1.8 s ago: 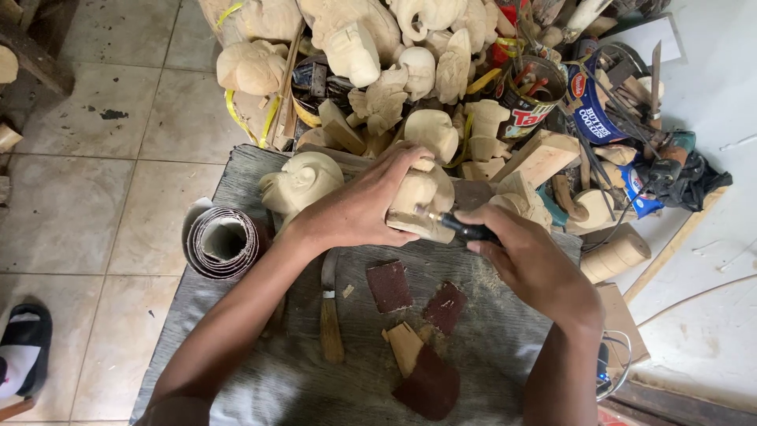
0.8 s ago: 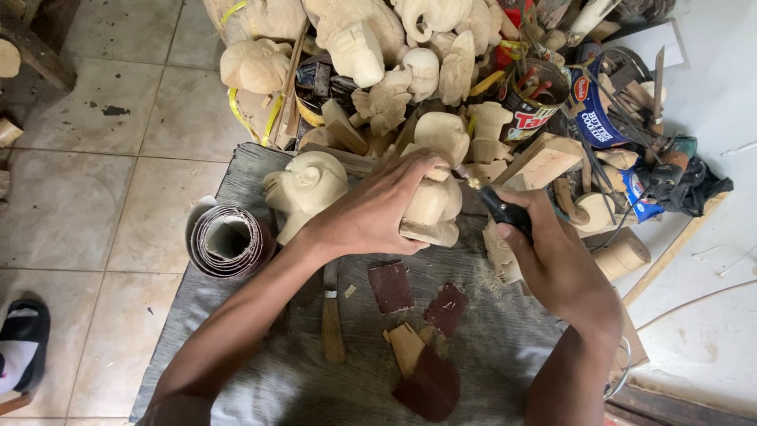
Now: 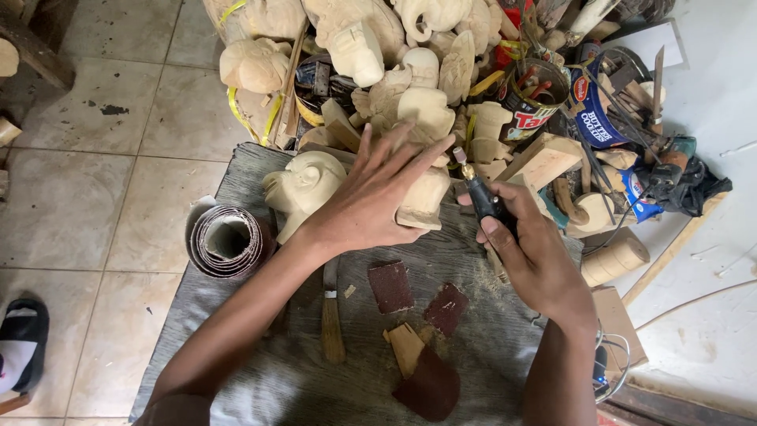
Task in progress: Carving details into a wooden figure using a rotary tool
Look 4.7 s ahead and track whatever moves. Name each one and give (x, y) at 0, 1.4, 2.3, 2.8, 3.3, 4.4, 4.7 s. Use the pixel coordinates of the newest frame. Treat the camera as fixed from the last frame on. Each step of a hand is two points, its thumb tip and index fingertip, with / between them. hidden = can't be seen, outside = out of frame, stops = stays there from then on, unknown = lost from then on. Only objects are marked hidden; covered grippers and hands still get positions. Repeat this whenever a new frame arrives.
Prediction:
black corded rotary tool: (491, 208) (491, 229) (490, 232) (494, 218) (495, 211) (497, 215) (492, 221)
left hand: (419, 241)/(449, 138) (418, 243)/(439, 158) stops
right hand: (490, 212)/(479, 181) (479, 239)/(467, 211) (480, 242)/(469, 219) (486, 229)/(471, 205) (489, 223)/(482, 197) (488, 223)/(483, 207) (482, 230)/(476, 212)

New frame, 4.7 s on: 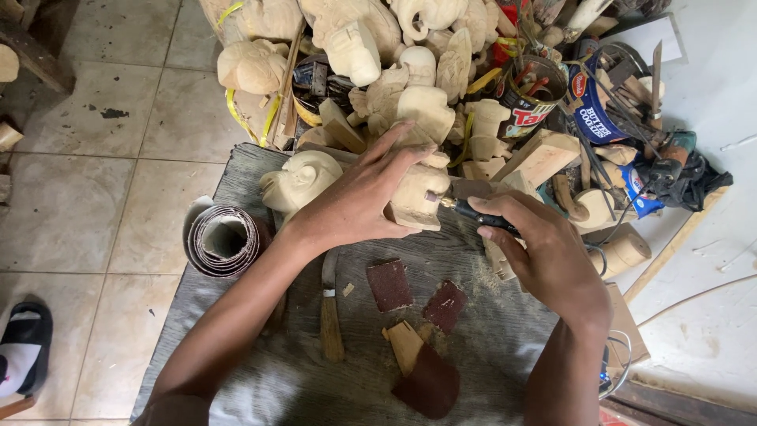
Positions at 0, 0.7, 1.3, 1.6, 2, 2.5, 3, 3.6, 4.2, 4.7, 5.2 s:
pale wooden figure on a base: (421, 168) (422, 169) (421, 170) (420, 167) (421, 168) (422, 166) (419, 167) (435, 182) stops
black corded rotary tool: (486, 218) (481, 223) (479, 227) (482, 215) (476, 223) (477, 215) (483, 214) (480, 213) (472, 216) (466, 226) (465, 222)
right hand: (476, 227)/(470, 209) (476, 235)/(462, 210) (471, 238)/(463, 217) (481, 233)/(475, 214) (474, 238)/(463, 220) (470, 231)/(470, 213) (478, 232)/(474, 209) (477, 225)/(473, 204) (465, 225)/(464, 211) (460, 236)/(453, 221) (460, 234)/(448, 221)

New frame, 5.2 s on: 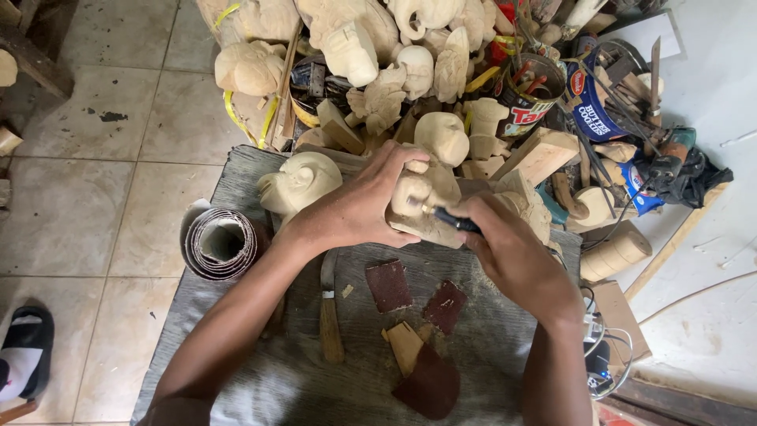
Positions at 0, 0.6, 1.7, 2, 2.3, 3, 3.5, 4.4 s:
right hand: (457, 234)/(446, 221) (468, 232)/(464, 218) (461, 237)/(460, 229) (462, 233)/(460, 224) (462, 236)/(459, 221) (462, 235)/(459, 224) (467, 224)/(460, 211) (464, 232)/(457, 219)

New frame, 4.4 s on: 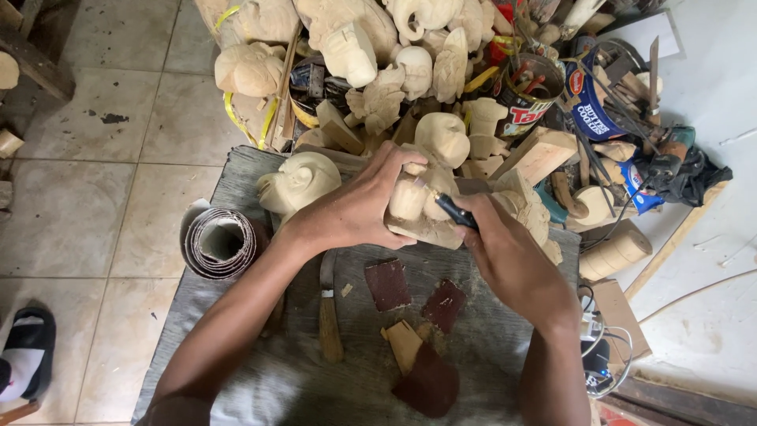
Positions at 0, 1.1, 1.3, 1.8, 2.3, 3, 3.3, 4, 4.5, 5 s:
black corded rotary tool: (459, 213) (460, 216) (460, 213) (456, 218) (454, 219) (458, 220) (458, 219) (471, 223) stops
left hand: (412, 251)/(426, 160) (406, 250)/(420, 159) (407, 250)/(423, 159) (410, 250)/(424, 161) (408, 249)/(424, 158) (411, 246)/(424, 158) (409, 245)/(423, 155) (413, 248)/(434, 164) (415, 253)/(433, 165) (418, 261)/(439, 178)
right hand: (461, 230)/(454, 218) (461, 230)/(457, 222) (465, 232)/(461, 224) (459, 234)/(452, 224) (454, 228)/(447, 218) (461, 239)/(454, 225) (461, 240)/(454, 224) (475, 237)/(469, 207) (477, 244)/(471, 213) (473, 234)/(461, 203)

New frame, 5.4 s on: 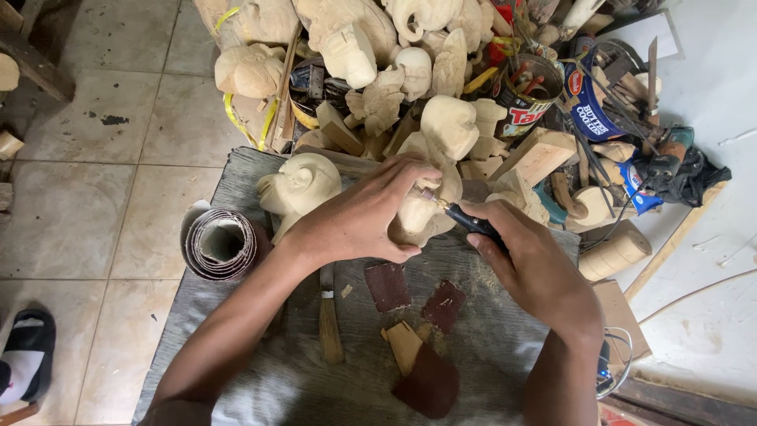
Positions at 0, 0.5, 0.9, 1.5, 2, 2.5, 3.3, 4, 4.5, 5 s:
black corded rotary tool: (477, 225) (472, 225) (456, 232) (450, 236) (487, 217) (492, 213) (491, 213) (484, 210) (481, 214) (481, 217)
left hand: (417, 260)/(439, 178) (411, 261)/(433, 180) (408, 253)/(424, 168) (408, 252)/(420, 168) (431, 261)/(448, 176) (429, 266)/(458, 180) (429, 264)/(459, 182) (420, 261)/(443, 181) (421, 261)/(444, 192) (421, 264)/(448, 194)
right hand: (472, 237)/(458, 205) (472, 239)/(465, 217) (454, 250)/(453, 227) (446, 259)/(444, 236) (481, 231)/(472, 198) (498, 226)/(480, 199) (496, 227)/(479, 202) (489, 222)/(472, 198) (482, 225)/(468, 203) (482, 230)/(468, 207)

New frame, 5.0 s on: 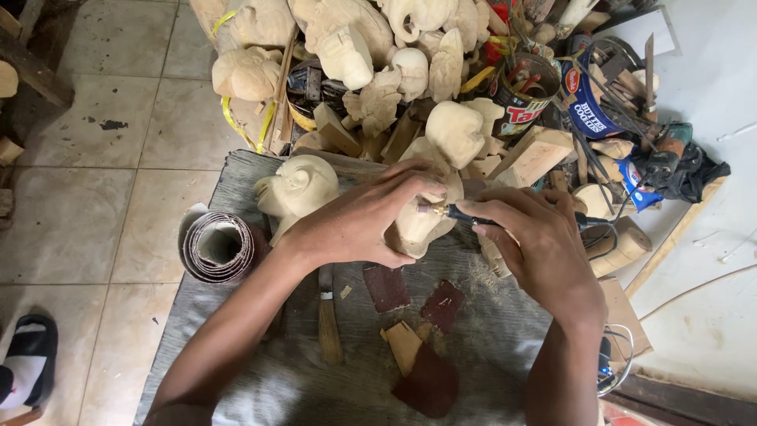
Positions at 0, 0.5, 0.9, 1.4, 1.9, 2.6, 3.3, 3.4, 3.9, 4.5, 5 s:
pale wooden figure on a base: (434, 180) (427, 179) (427, 179) (425, 179) (427, 191) (430, 190) (420, 210) (420, 210) (421, 208) (426, 196) (417, 191)
black corded rotary tool: (477, 217) (476, 216) (479, 219) (480, 220) (492, 218) (471, 240) (464, 249) (463, 247) (459, 242) (460, 220) (460, 207)
left hand: (418, 264)/(443, 194) (404, 265)/(433, 190) (405, 257)/(429, 191) (398, 259)/(427, 190) (399, 272)/(422, 215) (399, 261)/(424, 215) (406, 280)/(401, 204) (409, 281)/(400, 191) (412, 266)/(403, 165) (413, 245)/(396, 164) (417, 252)/(386, 169)
right hand: (479, 229)/(464, 206) (471, 227)/(461, 207) (472, 231)/(463, 212) (475, 231)/(466, 209) (483, 230)/(477, 208) (463, 253)/(451, 226) (463, 259)/(451, 240) (465, 257)/(449, 236) (455, 255)/(448, 225) (453, 232)/(451, 205) (450, 218)/(445, 181)

